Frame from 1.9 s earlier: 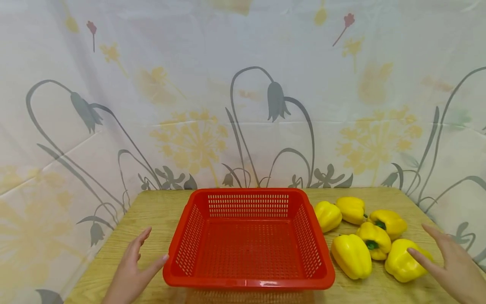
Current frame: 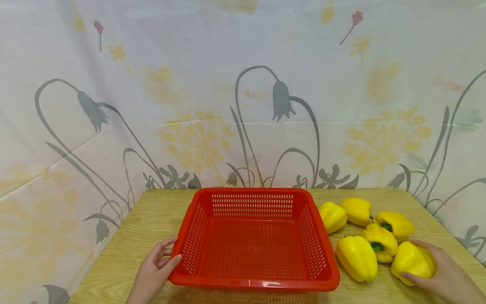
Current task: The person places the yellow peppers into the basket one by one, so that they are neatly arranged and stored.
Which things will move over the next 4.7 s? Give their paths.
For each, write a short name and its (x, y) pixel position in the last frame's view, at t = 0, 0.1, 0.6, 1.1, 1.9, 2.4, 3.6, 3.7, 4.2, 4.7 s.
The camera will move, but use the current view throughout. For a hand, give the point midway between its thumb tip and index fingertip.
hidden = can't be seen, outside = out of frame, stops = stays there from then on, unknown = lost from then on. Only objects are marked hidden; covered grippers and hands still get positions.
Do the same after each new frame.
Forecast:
yellow bell pepper: (413, 263) (413, 262) (418, 254) (421, 245) (407, 229) (394, 220) (358, 203) (354, 202) (338, 201) (320, 200)
right hand: (406, 252) (406, 252) (411, 244) (414, 237) (401, 225) (387, 216) (352, 201) (349, 200) (331, 199) (314, 198)

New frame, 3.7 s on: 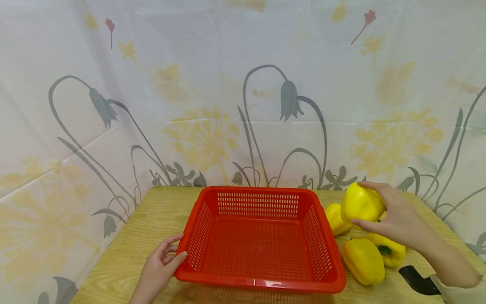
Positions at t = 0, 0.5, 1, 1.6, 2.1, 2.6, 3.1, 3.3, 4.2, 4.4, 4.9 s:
yellow bell pepper: (362, 204) (345, 202) (326, 201) (302, 201) (282, 204) (266, 206) (250, 214) (245, 217) (228, 224) (226, 223) (220, 221)
right hand: (356, 202) (338, 200) (321, 199) (297, 199) (278, 202) (262, 204) (246, 212) (241, 215) (226, 222) (226, 220) (223, 219)

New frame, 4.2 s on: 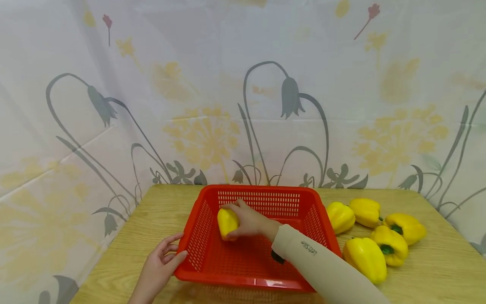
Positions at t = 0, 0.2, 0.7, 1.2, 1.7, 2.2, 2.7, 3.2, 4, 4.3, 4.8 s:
right hand: (226, 221) (227, 219) (223, 217) (224, 214) (224, 207) (228, 200) (232, 200) (245, 200) (271, 206) (284, 207) (302, 209)

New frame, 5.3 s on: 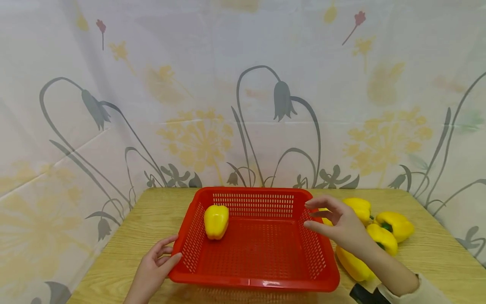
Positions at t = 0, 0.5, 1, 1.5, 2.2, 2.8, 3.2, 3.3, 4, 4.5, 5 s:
yellow bell pepper: (355, 261) (355, 261) (355, 261) (355, 261) (355, 261) (353, 257) (352, 254) (352, 253) (348, 249) (351, 236) (349, 224)
right hand: (308, 213) (321, 221) (332, 228) (342, 237) (349, 245) (352, 250) (349, 259) (349, 259) (348, 256) (351, 244) (351, 234)

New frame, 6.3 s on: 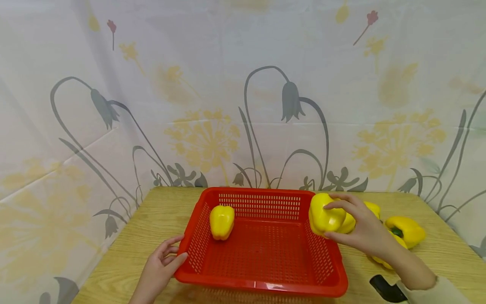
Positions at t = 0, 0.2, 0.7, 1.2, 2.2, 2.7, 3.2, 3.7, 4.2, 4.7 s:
yellow bell pepper: (327, 215) (321, 212) (303, 206) (287, 202) (256, 208) (250, 210) (249, 223) stops
right hand: (326, 222) (320, 220) (303, 214) (286, 210) (255, 213) (248, 214) (247, 227) (248, 226) (247, 224) (247, 218)

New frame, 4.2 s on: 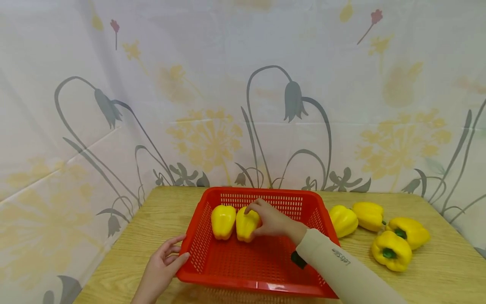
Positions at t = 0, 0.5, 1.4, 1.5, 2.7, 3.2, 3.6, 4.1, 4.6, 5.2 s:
right hand: (249, 224) (249, 218) (253, 214) (256, 213) (298, 210) (314, 209) (323, 211) (335, 214) (339, 218) (336, 223)

